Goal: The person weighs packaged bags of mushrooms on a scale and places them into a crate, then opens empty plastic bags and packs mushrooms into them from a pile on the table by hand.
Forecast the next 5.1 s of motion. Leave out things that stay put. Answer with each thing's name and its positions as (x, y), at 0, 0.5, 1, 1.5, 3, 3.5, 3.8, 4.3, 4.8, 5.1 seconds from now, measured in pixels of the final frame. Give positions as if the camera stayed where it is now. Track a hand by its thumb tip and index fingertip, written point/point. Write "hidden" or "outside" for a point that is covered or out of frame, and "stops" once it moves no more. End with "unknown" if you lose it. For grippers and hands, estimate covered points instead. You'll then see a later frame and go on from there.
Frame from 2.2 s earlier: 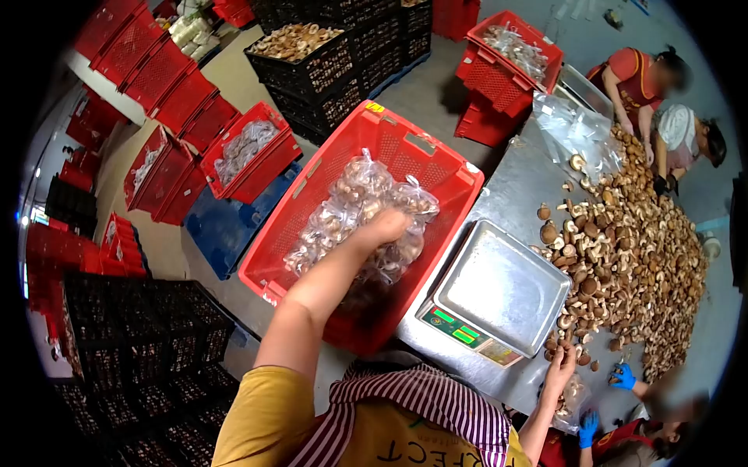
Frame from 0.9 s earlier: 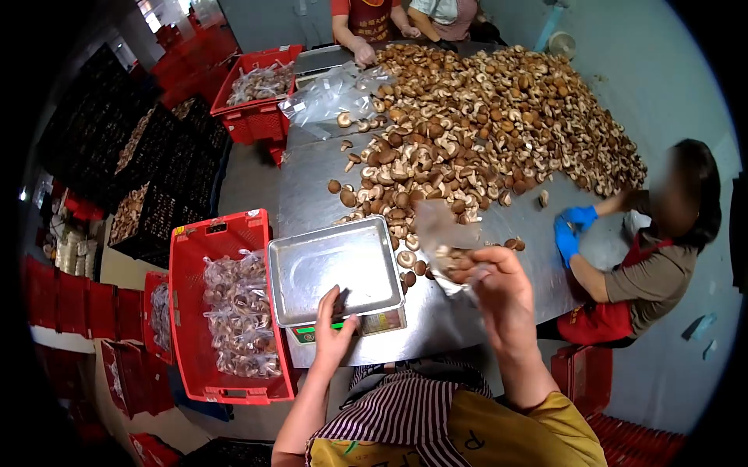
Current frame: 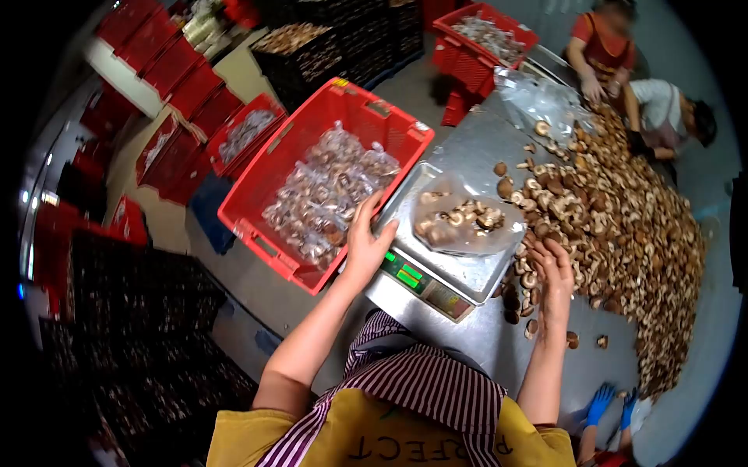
clear bag of mushrooms: (462, 218) (468, 225) (471, 245) (465, 256) (464, 240) (412, 175) (366, 148) (369, 164) stops
left hand: (393, 222)/(379, 193) (447, 213)/(436, 188) (461, 207)/(465, 213) (480, 219)/(483, 225) (474, 204)/(477, 193) (346, 201)/(343, 193) (357, 205)/(350, 204) (386, 185)/(375, 188) (309, 195)/(302, 189) (330, 212)/(312, 198)
right hand: (548, 255)/(547, 240) (516, 234)/(517, 232) (522, 236)/(514, 239) (497, 216)/(485, 217) (474, 248)/(485, 226) (436, 142)/(431, 147) (373, 119)/(369, 125) (386, 142)/(391, 144) (372, 152)/(373, 141) (390, 183)/(393, 176)

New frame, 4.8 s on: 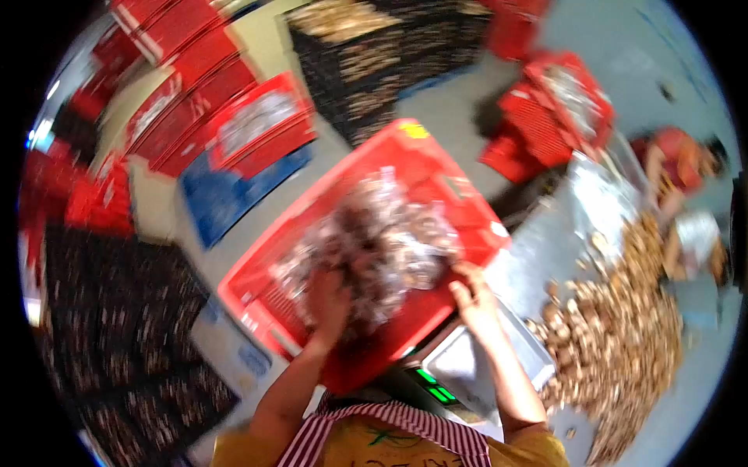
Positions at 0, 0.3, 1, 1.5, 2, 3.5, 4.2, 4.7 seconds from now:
empty clear plastic bag: hidden hidden hidden hidden (616, 238) (553, 444) outside (524, 465)
left hand: (348, 288)/(338, 277) (369, 308)/(346, 283) (381, 334)/(370, 306) (455, 371)/(451, 348) (464, 354)/(451, 330) (570, 413)/(554, 393) (525, 450)/(524, 450) (506, 444)/(503, 445)
right hand: (453, 288)/(458, 269) (475, 358)/(478, 344) (513, 415)/(516, 407) (581, 389)/(580, 382) (614, 254)/(616, 255) (559, 465)/(565, 457) outside outside

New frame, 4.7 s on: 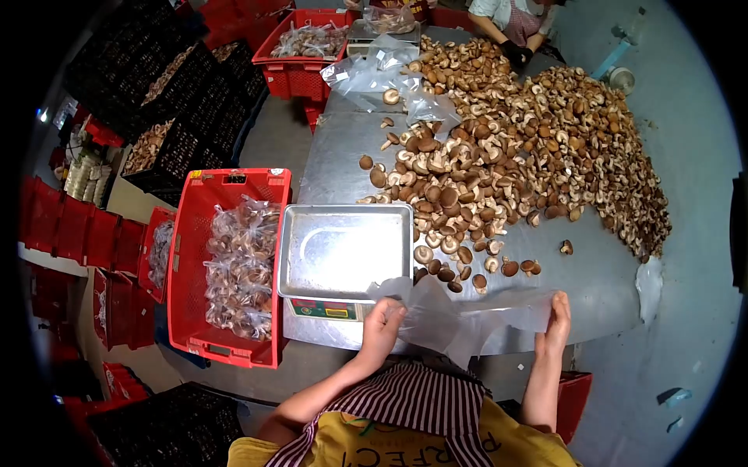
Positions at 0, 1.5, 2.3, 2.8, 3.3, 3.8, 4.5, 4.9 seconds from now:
empty clear plastic bag: (462, 318) (470, 294) (469, 293) (478, 289) (492, 286) (491, 312) (489, 325) (487, 340)
left hand: (402, 308)/(402, 311) (438, 314)/(433, 305) (462, 316)/(456, 310) (470, 316)/(469, 312) (462, 308)/(462, 304) (450, 332)/(453, 331) (448, 338)/(484, 313) (460, 327)/(477, 316)
right hand: (555, 295)/(554, 298) (537, 290)/(527, 289) (491, 302)/(485, 301) (484, 307)/(487, 296) (490, 307)/(502, 294) (478, 325)/(480, 315) (472, 341)/(475, 335) (479, 350)/(481, 342)

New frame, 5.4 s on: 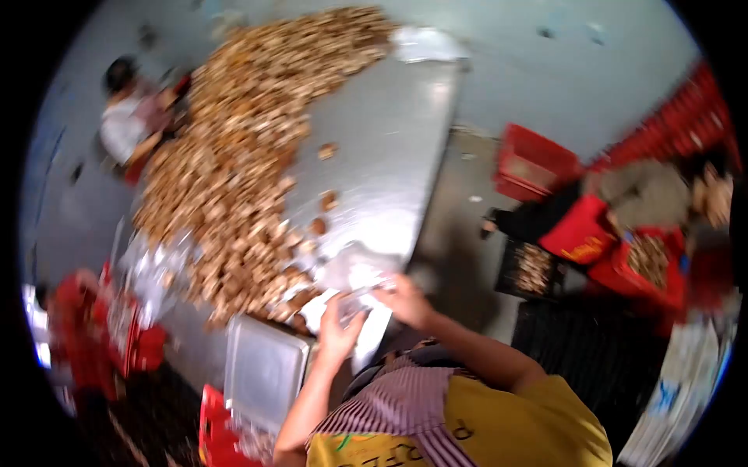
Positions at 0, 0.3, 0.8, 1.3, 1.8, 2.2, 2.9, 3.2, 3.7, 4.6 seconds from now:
empty clear plastic bag: (356, 286) (372, 283) (383, 290) (385, 297) (374, 306) (344, 314) (311, 336) (301, 351) (299, 377) (285, 372)
left hand: (362, 314)/(350, 296) (368, 310)/(364, 310) (380, 311)/(379, 304) (378, 312)/(379, 311) (366, 329)/(369, 324) (348, 339)/(344, 335) (324, 357)/(322, 352) (311, 369)/(299, 358) (295, 380)/(284, 371) (291, 372)/(285, 363)
right hand: (374, 291)/(374, 280) (374, 303)/(375, 286) (383, 305)/(385, 294) (386, 304)/(391, 301) (384, 314)/(379, 307) (349, 315)/(346, 311) (316, 333)/(314, 330) (306, 354)/(301, 340) (280, 363)/(287, 363) (287, 372)/(283, 363)

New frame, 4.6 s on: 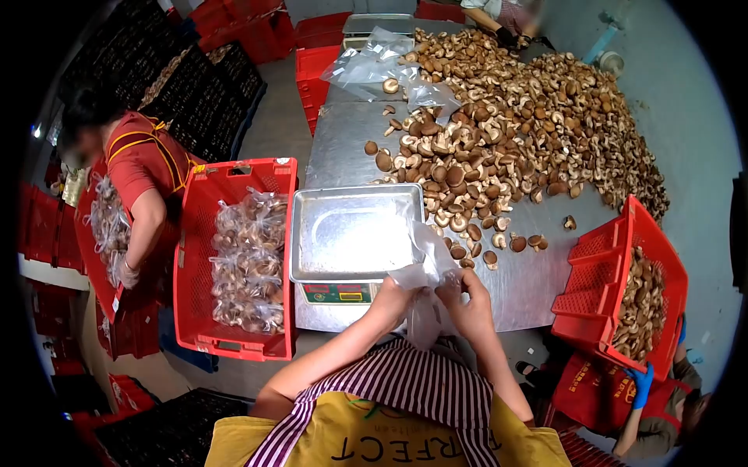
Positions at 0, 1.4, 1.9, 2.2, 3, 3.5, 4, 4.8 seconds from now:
empty clear plastic bag: (429, 280) (429, 287) (433, 286) (438, 293) (423, 280) (428, 267) (485, 266) (498, 264)
left hand: (425, 284)/(430, 274) (427, 289)/(436, 286) (427, 280)/(436, 279) (422, 286)/(431, 286) (412, 272)/(417, 273) (400, 274)/(407, 267) (460, 292)/(461, 285) (475, 275)/(487, 253)
right hand: (441, 288)/(449, 280) (457, 293)/(464, 271) (460, 281)/(462, 273) (472, 279)/(477, 278) (466, 278)/(477, 240) (480, 246)/(482, 249) (534, 253)/(528, 253) (538, 262)/(530, 255)

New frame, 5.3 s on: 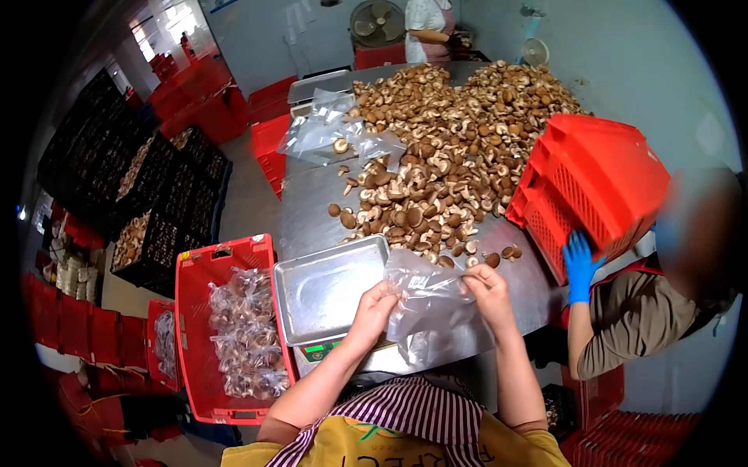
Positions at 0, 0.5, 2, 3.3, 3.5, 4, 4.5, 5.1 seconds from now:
empty clear plastic bag: (430, 304) (422, 299) (393, 298) (395, 295) (396, 298) (404, 309) (407, 309) (413, 311)
left hand: (399, 297)/(406, 295) (380, 290)/(393, 297) (379, 300)/(384, 306) (392, 303)/(396, 303) (390, 303)/(394, 302) (387, 302)/(393, 298) (397, 307)/(401, 304) (392, 296)/(399, 300)
right hand: (467, 276)/(465, 279) (473, 258)/(471, 259) (405, 288)/(408, 279) (401, 298)/(404, 292) (403, 295)/(406, 292) (417, 293)/(422, 285) (412, 289)/(416, 284) (428, 287)/(424, 289)

